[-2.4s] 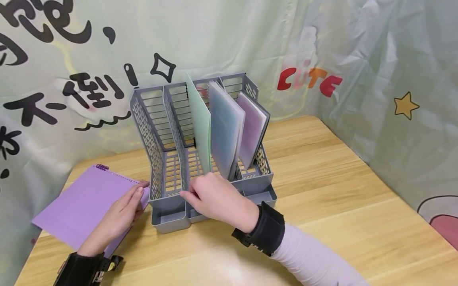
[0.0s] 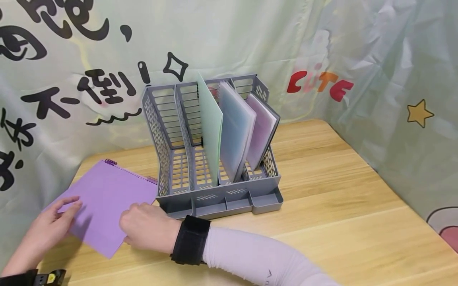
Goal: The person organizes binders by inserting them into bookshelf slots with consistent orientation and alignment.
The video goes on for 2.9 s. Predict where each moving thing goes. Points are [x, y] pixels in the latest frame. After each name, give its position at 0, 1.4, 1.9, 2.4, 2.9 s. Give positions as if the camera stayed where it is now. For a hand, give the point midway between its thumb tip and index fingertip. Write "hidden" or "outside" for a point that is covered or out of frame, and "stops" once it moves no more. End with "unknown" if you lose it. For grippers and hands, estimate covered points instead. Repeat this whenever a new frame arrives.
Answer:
left hand: [80, 201] [59, 205] [58, 205] [54, 210] [52, 216]
right hand: [131, 236] [121, 243] [114, 246] [109, 248] [104, 250]

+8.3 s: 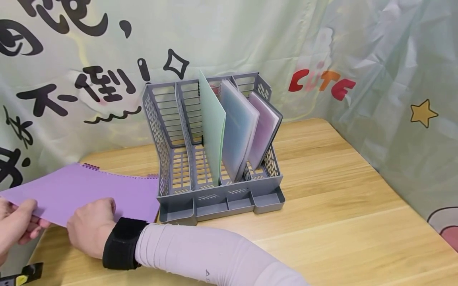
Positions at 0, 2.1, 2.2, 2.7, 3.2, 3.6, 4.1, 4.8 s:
purple ring binder: [82, 196] [85, 175] [83, 172] [83, 165] [87, 157] [90, 152] [97, 150] [117, 143]
right hand: [83, 232] [97, 209] [98, 207] [100, 201] [108, 191] [113, 187] [123, 182] [144, 177]

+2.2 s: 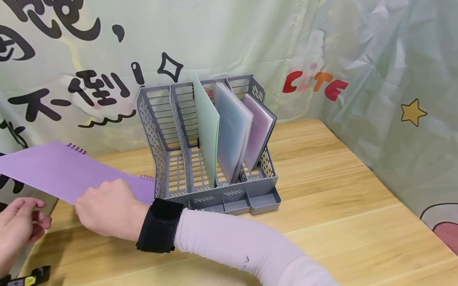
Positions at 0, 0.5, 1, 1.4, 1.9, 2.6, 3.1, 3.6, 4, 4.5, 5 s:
purple ring binder: [77, 177] [76, 170] [80, 162] [83, 156] [90, 154] [110, 148] [123, 147] [131, 144] [139, 135] [151, 129] [161, 124]
left hand: [39, 205] [48, 206] [61, 198] [74, 192] [89, 187] [109, 180] [123, 177] [131, 175] [140, 176] [148, 176] [156, 174]
right hand: [92, 212] [94, 206] [102, 195] [107, 191] [117, 186] [139, 181] [149, 177] [159, 175] [168, 173] [181, 169] [191, 165]

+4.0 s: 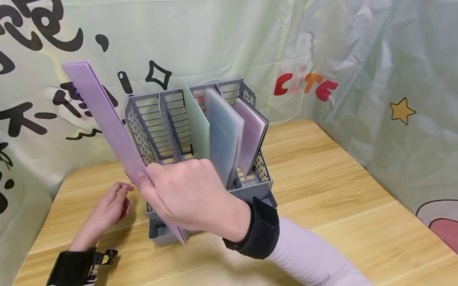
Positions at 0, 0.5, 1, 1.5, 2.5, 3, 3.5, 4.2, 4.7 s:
purple ring binder: [125, 149] [138, 142] [148, 136] [160, 130] [192, 121] [195, 126] [187, 134] [186, 134] [182, 139]
left hand: [132, 188] [140, 187] [149, 184] [152, 186] stops
right hand: [157, 186] [171, 182] [181, 178] [192, 173] [221, 160] [220, 158] [205, 157] [198, 153] [192, 155]

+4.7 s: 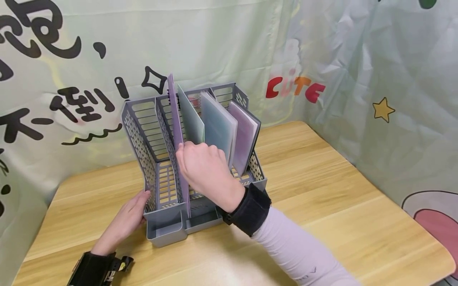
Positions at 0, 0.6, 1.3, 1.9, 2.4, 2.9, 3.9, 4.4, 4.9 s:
purple ring binder: [179, 140] [180, 132] [182, 133] [183, 140] [182, 146] [185, 147] [188, 144] [192, 142] [190, 141]
right hand: [189, 155] [190, 153] [190, 151] [191, 161] [192, 173] [192, 175] [200, 175] [209, 174] [209, 173]

